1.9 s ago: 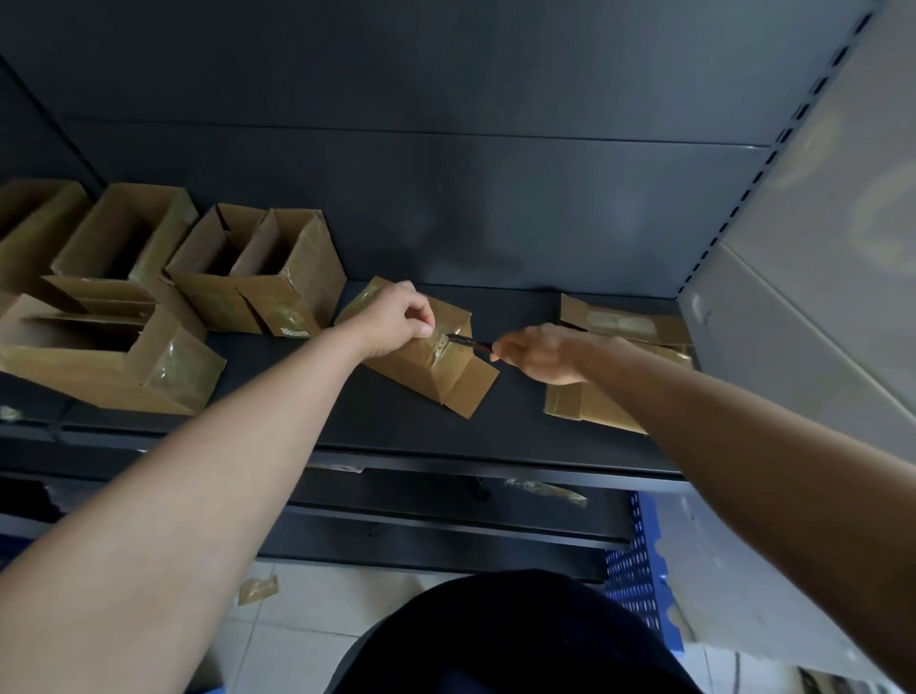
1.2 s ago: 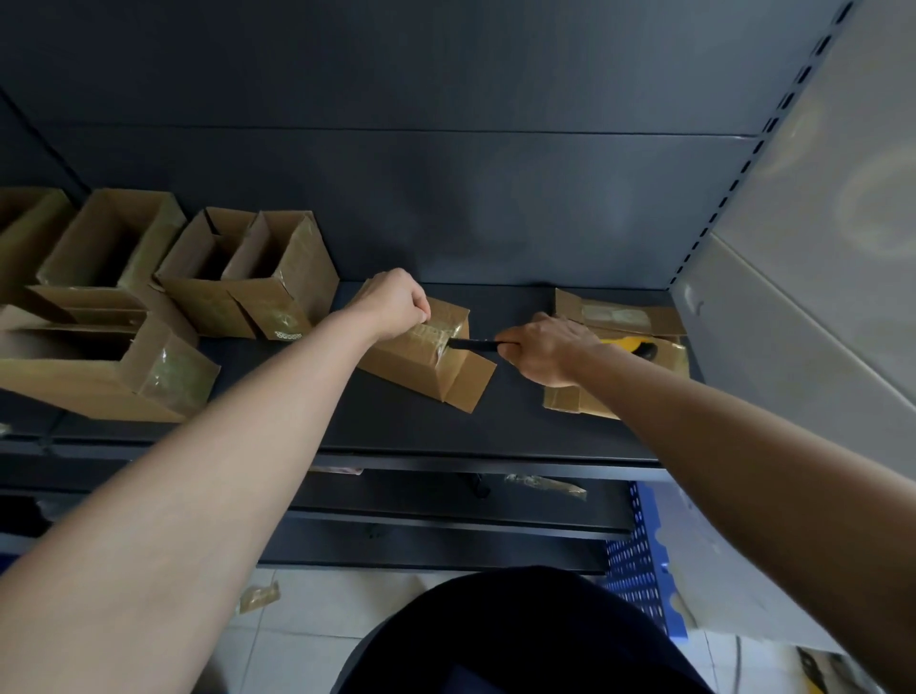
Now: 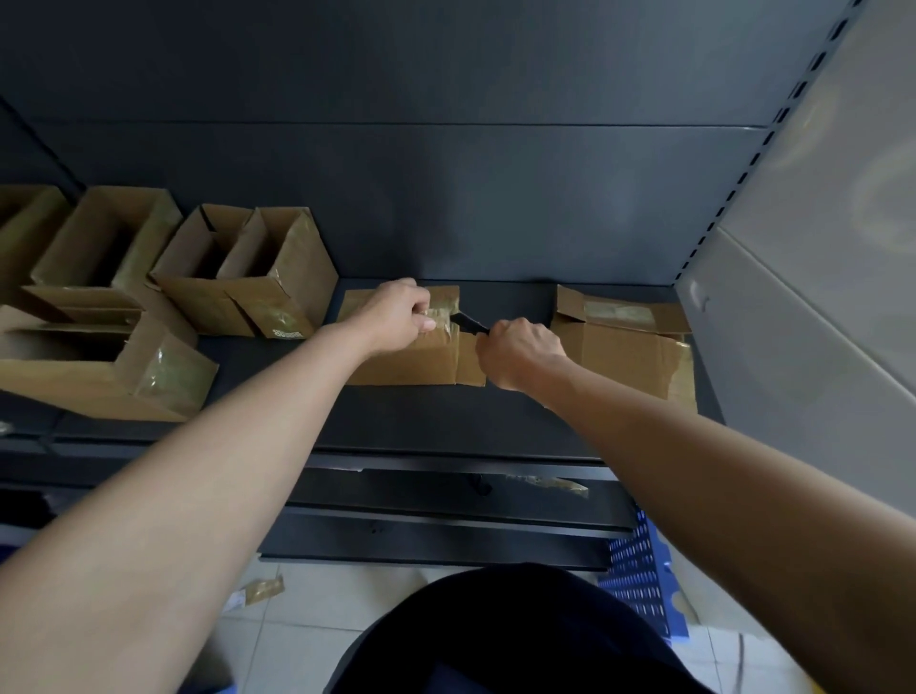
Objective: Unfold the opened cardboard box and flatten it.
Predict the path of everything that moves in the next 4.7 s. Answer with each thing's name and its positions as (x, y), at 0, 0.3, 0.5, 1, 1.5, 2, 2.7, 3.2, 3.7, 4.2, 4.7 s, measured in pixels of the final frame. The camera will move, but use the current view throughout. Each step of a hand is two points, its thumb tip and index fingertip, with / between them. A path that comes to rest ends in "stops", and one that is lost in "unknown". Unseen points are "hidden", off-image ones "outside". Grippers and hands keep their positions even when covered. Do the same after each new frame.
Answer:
small taped cardboard box with loose flaps: (404, 341) (385, 343) (420, 339) (419, 349) (421, 347) (389, 360) (382, 344) (396, 348) (392, 358) (399, 369) (399, 365)
yellow and black utility knife: (494, 338) (570, 313) (543, 322) (525, 382) (527, 396) (527, 396) (523, 388) (480, 319) (515, 331) (492, 332) (543, 328)
left hand: (433, 316)/(416, 321) (406, 321)/(391, 327) (450, 315)/(428, 328) (424, 331)/(404, 303) (415, 337)/(359, 275) (389, 331)/(387, 280) (346, 323)/(372, 333) (346, 306)/(381, 317) (436, 352)/(423, 331) (408, 367)/(412, 350) (401, 356)/(403, 348)
right hand: (496, 334)/(500, 348) (557, 312)/(570, 317) (533, 313)/(551, 320) (493, 367)/(509, 352) (398, 323)/(420, 310) (403, 315)/(414, 320) (502, 382)/(509, 374) (420, 303)/(431, 297) (462, 280)/(475, 302) (465, 326)/(478, 344) (481, 345)/(496, 362)

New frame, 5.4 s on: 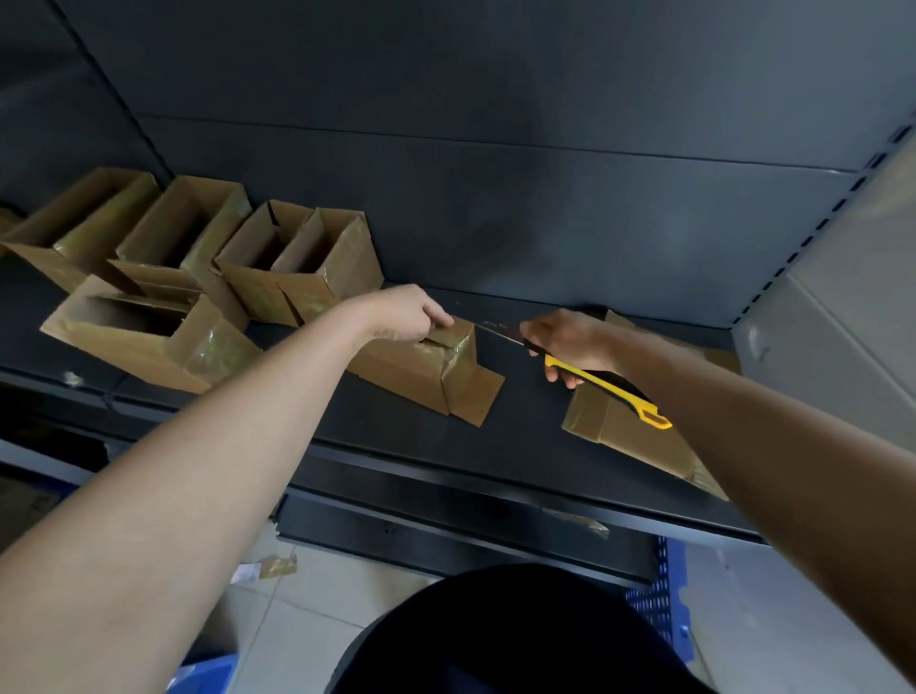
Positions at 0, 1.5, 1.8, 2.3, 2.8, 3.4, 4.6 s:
small taped cardboard box with loose flaps: (419, 365) (407, 364) (409, 363) (410, 368) (418, 381) (419, 378) (423, 391)
yellow and black utility knife: (584, 373) (533, 398) (493, 365) (527, 421) (539, 398) (552, 410) (540, 408)
left hand: (412, 328)/(458, 321) (431, 332)/(424, 311) (428, 334)/(424, 315) (434, 331)/(421, 317) (424, 339)/(422, 327) (421, 334)/(420, 320) (419, 328)/(423, 330)
right hand: (526, 325)/(532, 355) (487, 371)/(501, 364) (490, 369)/(493, 366) (489, 372)/(484, 374) (483, 352)/(502, 376) (490, 359)/(507, 378) (485, 360)/(495, 372)

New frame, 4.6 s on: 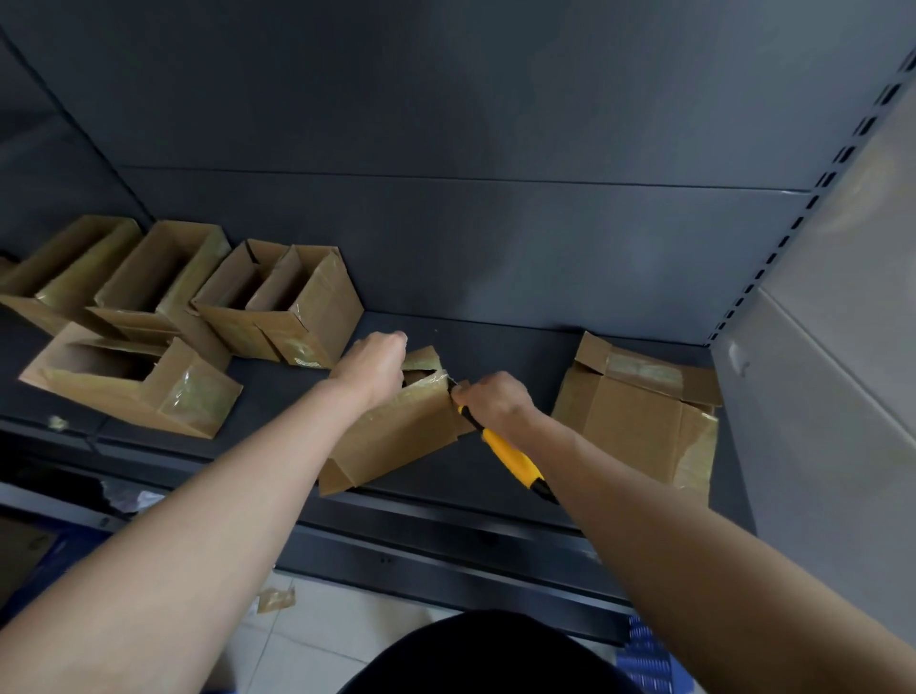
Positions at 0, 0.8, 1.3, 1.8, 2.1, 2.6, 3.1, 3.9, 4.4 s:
small taped cardboard box with loose flaps: (394, 424) (379, 404) (382, 406) (372, 409) (379, 398) (378, 393) (367, 407) (398, 343) (462, 332)
yellow and black utility knife: (501, 441) (545, 425) (512, 450) (534, 433) (532, 451) (476, 444) stops
left hand: (388, 361)/(392, 363) (380, 366)/(382, 367) (390, 364)/(397, 344) (371, 354)/(381, 356) (395, 337)/(361, 325) (359, 343)/(334, 349) (356, 376)/(313, 367) (339, 307)/(351, 292) (368, 319)/(368, 310)
right hand: (455, 390)/(465, 402) (489, 361)/(497, 386) (462, 420)/(481, 438) (502, 371)/(510, 388) (520, 399)/(518, 391) (457, 325)/(476, 346) (385, 380)/(431, 358) (463, 290)/(515, 296) (514, 310)/(526, 314)

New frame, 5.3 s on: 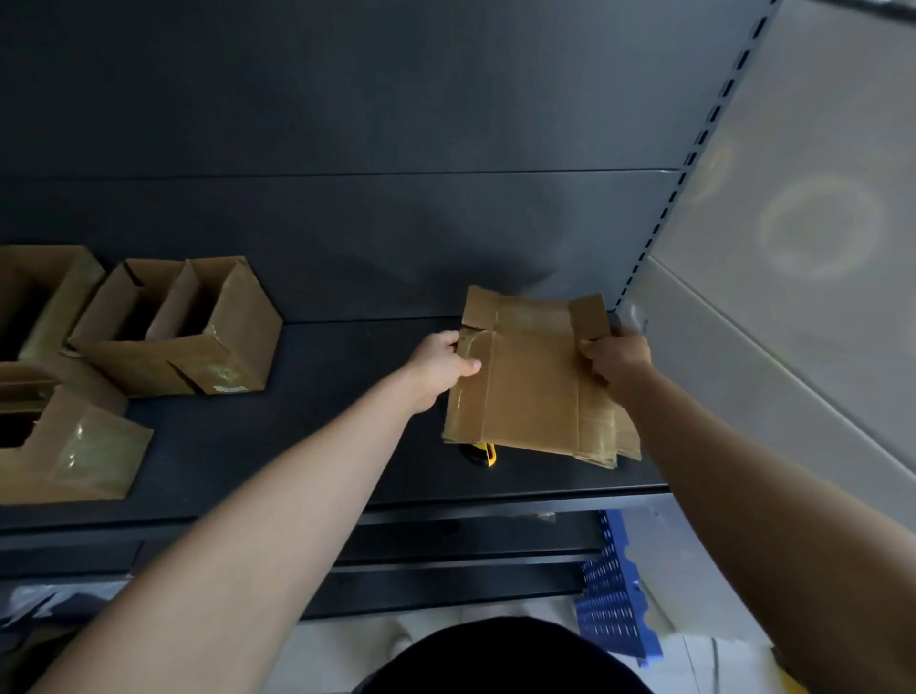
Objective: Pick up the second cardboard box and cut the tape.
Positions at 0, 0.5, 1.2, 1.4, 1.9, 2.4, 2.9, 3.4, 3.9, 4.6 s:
small taped cardboard box with loose flaps: (532, 378) (537, 396) (557, 393) stops
yellow and black utility knife: (482, 452) (482, 452) (427, 414) (403, 411) (318, 350) (356, 386) (296, 384) (242, 343) (229, 330) (240, 333)
small cardboard box with taped bottom: (218, 325) (218, 325) (220, 317) (252, 326) (335, 369) (368, 351) (361, 378) stops
left hand: (478, 369)/(467, 342) (387, 344)/(399, 327) (232, 348)/(204, 316) (229, 336)/(224, 339) (252, 362)/(258, 373) (287, 319)/(303, 337) (305, 336)/(286, 322) (319, 357)/(303, 311) stops
right hand: (577, 345)/(589, 337) (495, 334)/(496, 314) (458, 411)/(468, 382) (437, 415)/(450, 398) (375, 295)/(371, 327) (406, 305)/(408, 348) (399, 325)/(412, 344) (363, 333)/(391, 345) (349, 323)/(376, 326) (353, 324)/(378, 332)

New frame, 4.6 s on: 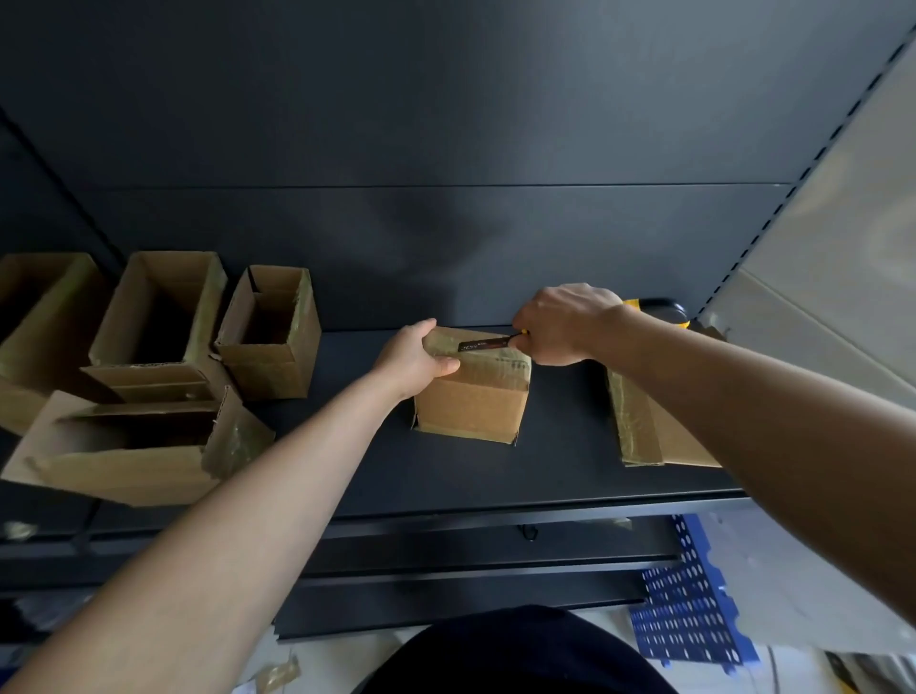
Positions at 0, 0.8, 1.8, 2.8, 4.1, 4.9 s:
yellow and black utility knife: (587, 326) (632, 327) (573, 395) (562, 313) (636, 339) (565, 317)
small cardboard box with taped bottom: (472, 385) (474, 385) (470, 408) (473, 407) (459, 387) (459, 389)
left hand: (456, 361)/(431, 315) (455, 360)/(433, 315) (525, 403)/(451, 333) (467, 416)/(450, 361) (443, 385)/(423, 357) (443, 393)/(426, 353)
right hand: (511, 327)/(525, 336) (559, 345)/(561, 351) (523, 331)/(529, 377) (498, 346)/(486, 347) (566, 326)/(565, 319) (477, 342)/(475, 346)

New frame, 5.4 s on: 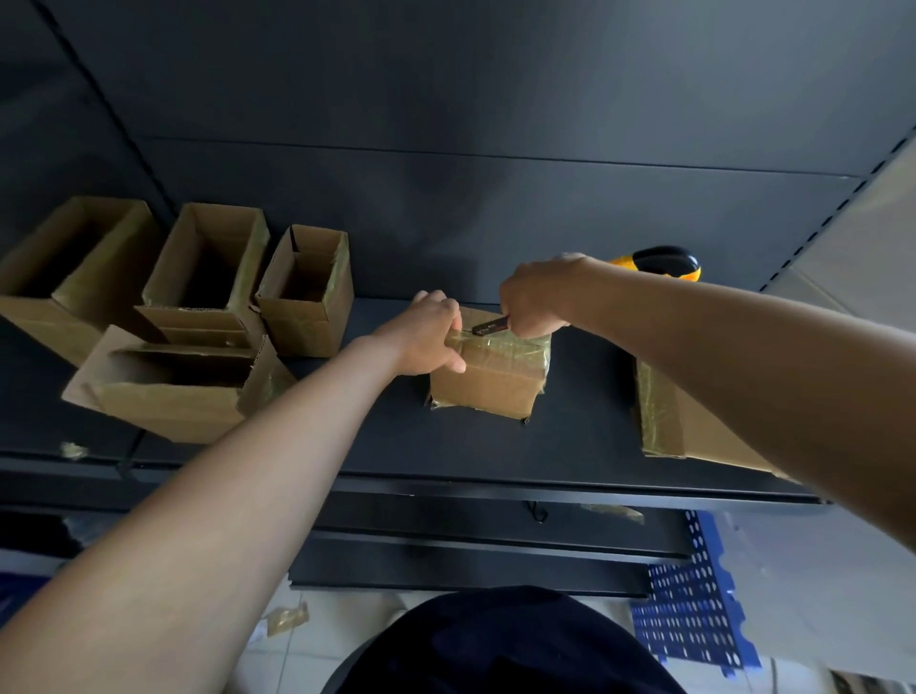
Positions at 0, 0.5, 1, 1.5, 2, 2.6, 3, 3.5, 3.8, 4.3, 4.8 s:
yellow and black utility knife: (598, 283) (651, 308) (674, 337) (756, 351) (600, 397) (591, 398) (628, 402) (641, 374) (627, 365) (626, 370) (665, 377)
small cardboard box with taped bottom: (490, 365) (492, 365) (498, 364) (484, 344) (504, 357) (501, 358) (503, 368) (501, 374) (502, 379) (511, 378) (513, 371)
left hand: (468, 361)/(459, 326) (466, 356)/(463, 327) (467, 354)/(467, 324) (451, 348)/(446, 316) (495, 351)/(501, 315) (515, 378)/(515, 334) (533, 381)/(515, 344) (509, 355)/(513, 353) (517, 351)/(512, 355) (515, 354)/(520, 357) (523, 342)/(527, 346)
right hand: (520, 312)/(528, 323) (573, 328)/(570, 339) (594, 339)/(586, 347) (653, 359)/(650, 365) (567, 332)/(553, 334) (562, 324)/(542, 337) (579, 344)/(580, 367) (590, 355)/(617, 378) (576, 355)/(609, 367) (569, 364)/(605, 373) (610, 357)/(643, 378)

